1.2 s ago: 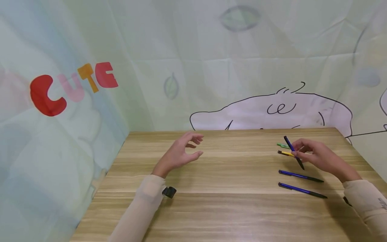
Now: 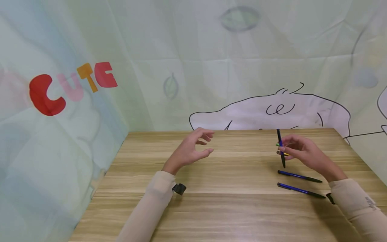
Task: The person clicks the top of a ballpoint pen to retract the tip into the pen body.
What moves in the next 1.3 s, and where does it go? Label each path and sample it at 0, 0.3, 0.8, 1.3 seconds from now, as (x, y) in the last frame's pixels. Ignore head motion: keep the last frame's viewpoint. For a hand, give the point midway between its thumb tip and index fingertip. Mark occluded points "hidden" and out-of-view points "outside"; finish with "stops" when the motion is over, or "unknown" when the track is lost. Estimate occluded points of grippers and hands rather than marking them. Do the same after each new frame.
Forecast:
blue and black ballpoint pen: (281, 148) (278, 147) (275, 145) (270, 145)
left hand: (207, 142) (210, 141) (213, 140) (216, 140)
right hand: (272, 146) (269, 145) (266, 144) (261, 143)

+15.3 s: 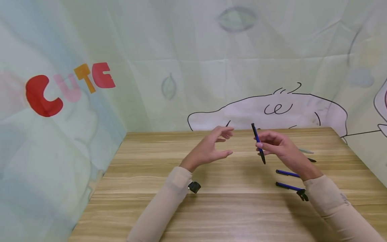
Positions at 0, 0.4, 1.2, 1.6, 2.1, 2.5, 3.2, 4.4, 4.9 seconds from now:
blue and black ballpoint pen: (259, 143) (264, 144) (274, 147) (278, 149) (284, 151) (288, 153) (292, 156) (293, 164) (293, 163)
left hand: (226, 140) (219, 141) (206, 143) (201, 144) (194, 145) (190, 146) (183, 148) stops
right hand: (249, 142) (254, 143) (264, 145) (268, 148) (274, 149) (277, 151) (281, 155) (283, 164) (282, 164)

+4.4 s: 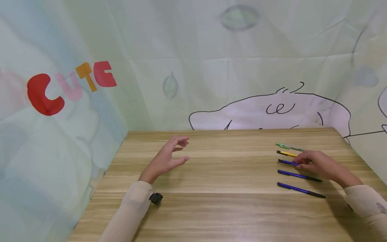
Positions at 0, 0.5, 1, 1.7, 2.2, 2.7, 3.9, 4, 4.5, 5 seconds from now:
blue and black ballpoint pen: (300, 176) (300, 176) (300, 176) (300, 176) (300, 176) (300, 176) (298, 176) (298, 175) (298, 172) (293, 166)
left hand: (182, 148) (183, 148) (183, 148) (186, 146) (186, 145) (187, 146) (188, 145) (189, 145) (192, 143) (196, 142)
right hand: (285, 165) (284, 164) (285, 164) (286, 165) (286, 171) (286, 174) (288, 176) (288, 176) (287, 173) (283, 166)

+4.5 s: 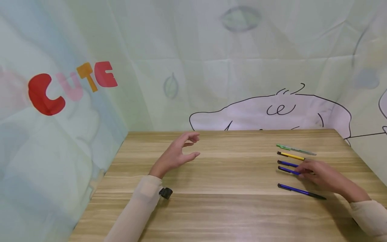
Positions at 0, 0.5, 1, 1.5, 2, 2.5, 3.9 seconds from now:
blue and black ballpoint pen: (299, 173) (294, 167) (291, 165) (286, 160) (280, 157) (274, 156) (260, 149)
left hand: (193, 144) (197, 142) (203, 141) (209, 140) (214, 139) (219, 139) (234, 136)
right hand: (288, 174) (284, 167) (280, 163) (275, 160) (269, 158) (264, 156) (251, 150)

